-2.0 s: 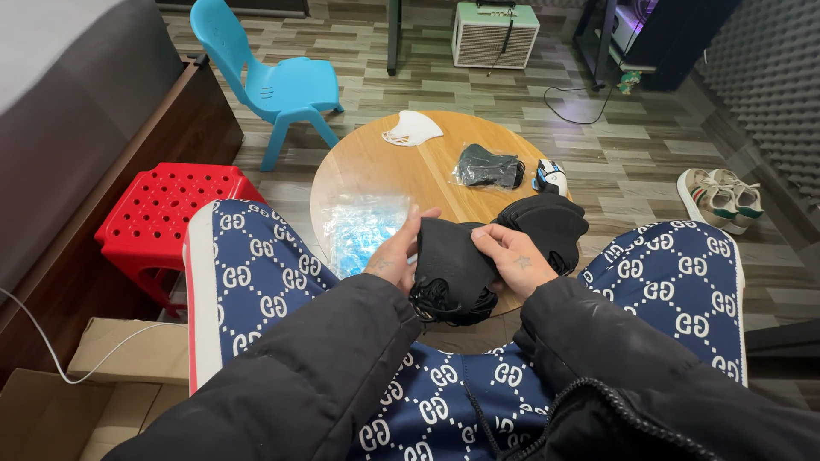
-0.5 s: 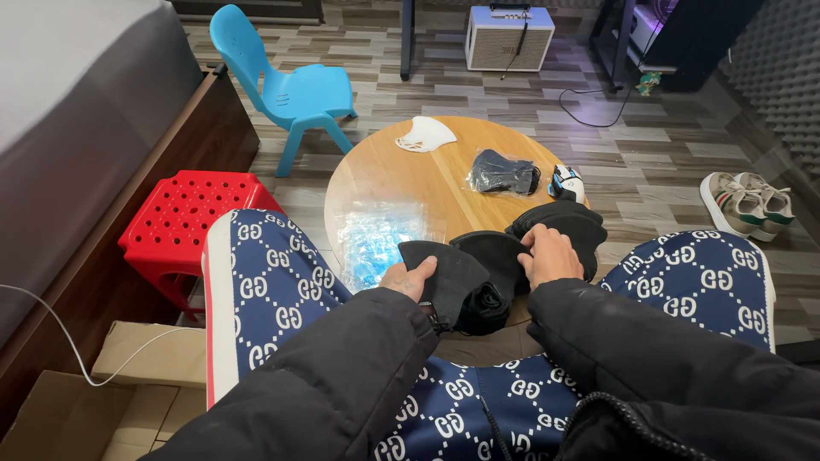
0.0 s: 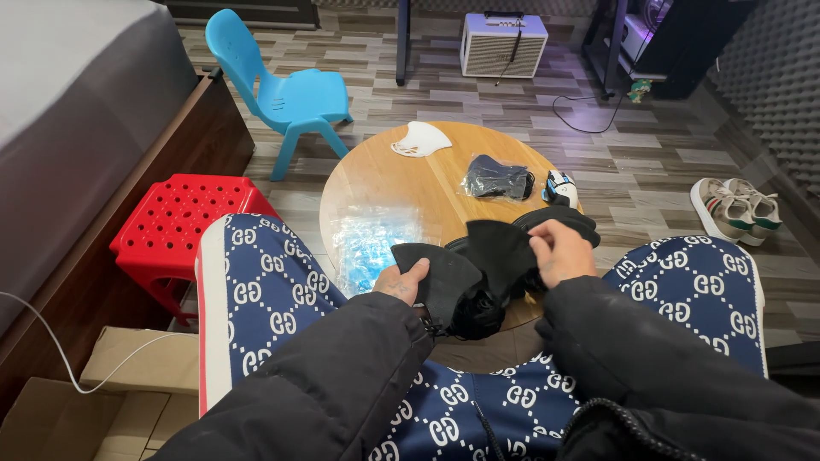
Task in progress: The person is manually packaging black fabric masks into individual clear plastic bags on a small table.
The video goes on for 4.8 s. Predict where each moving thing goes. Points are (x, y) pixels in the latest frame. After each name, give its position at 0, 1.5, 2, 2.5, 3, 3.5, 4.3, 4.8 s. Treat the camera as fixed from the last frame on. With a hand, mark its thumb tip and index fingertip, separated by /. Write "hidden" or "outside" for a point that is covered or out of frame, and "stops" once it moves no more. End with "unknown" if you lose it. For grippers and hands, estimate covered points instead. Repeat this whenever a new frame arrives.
stack of black fabric masks: (446, 284) (458, 285) (462, 282) (463, 285) (452, 283) (448, 284) (441, 276) (456, 287)
black fabric mask: (501, 252) (461, 273) hidden hidden hidden hidden hidden hidden
black fabric mask: hidden hidden hidden hidden (488, 255) (492, 257) (510, 262) (462, 270)
left hand: (434, 257)/(412, 268) (452, 238)/(435, 253) (425, 224)/(438, 224) (466, 253)/(448, 268) (426, 257)/(412, 266) (430, 260)/(415, 269) (415, 246)/(402, 258) (463, 248)/(447, 254)
right hand: (532, 241)/(532, 237) (478, 244)/(476, 251) (484, 248)/(475, 261) (481, 242)/(476, 256) (504, 275)/(517, 249) (507, 273)/(522, 247) (534, 255)/(531, 242) (488, 258)/(492, 255)

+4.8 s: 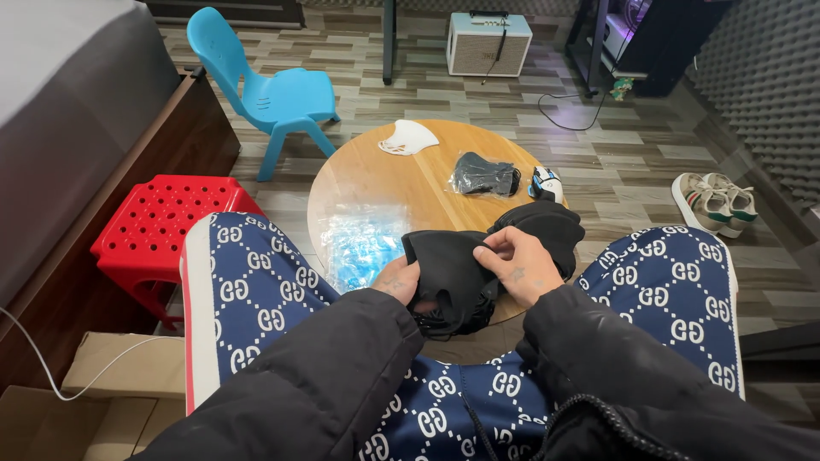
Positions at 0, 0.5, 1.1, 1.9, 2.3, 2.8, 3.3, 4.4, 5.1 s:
black fabric mask: hidden hidden hidden (476, 249) (476, 249) (480, 251) (485, 244) (450, 267) hidden
left hand: (453, 243)/(438, 250) (445, 237)/(430, 253) (423, 224)/(442, 219) (413, 251)/(396, 264) (420, 249)/(400, 262) (418, 250)/(400, 261) (426, 248)/(404, 261) (444, 249)/(437, 247) (405, 219)/(420, 216)
right hand: (478, 254)/(482, 251) (473, 245)/(469, 249) (477, 245)/(466, 258) (490, 248)/(491, 246) (490, 275)/(501, 245) (500, 262)/(510, 244) (509, 242)/(509, 232) (471, 255)/(478, 255) (479, 241)/(472, 257)

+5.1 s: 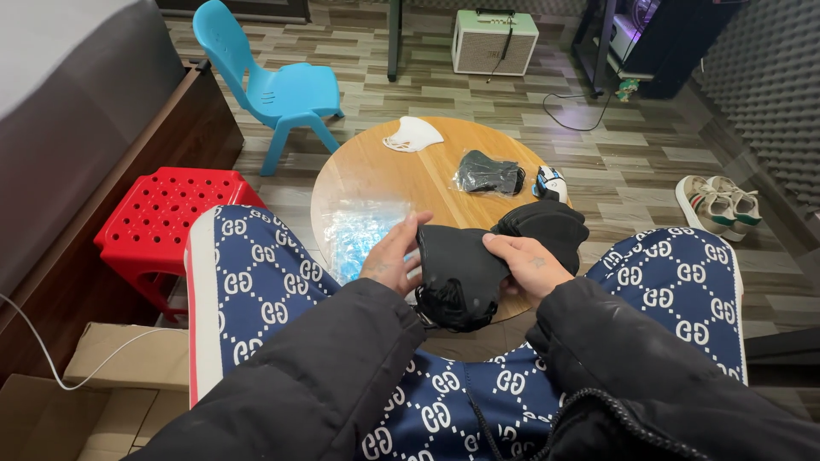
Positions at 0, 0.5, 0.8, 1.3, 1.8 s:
stack of black fabric masks: (457, 273) (456, 274) (452, 274) (443, 273) (440, 272)
left hand: (412, 215)/(426, 213) (440, 207)/(442, 235) (446, 255)/(438, 262) (425, 249)/(406, 258) (419, 253)/(392, 260)
right hand: (485, 240)/(478, 255) (482, 235)/(474, 250) (473, 234)/(464, 246) (487, 267)/(498, 236) (491, 266)/(506, 239)

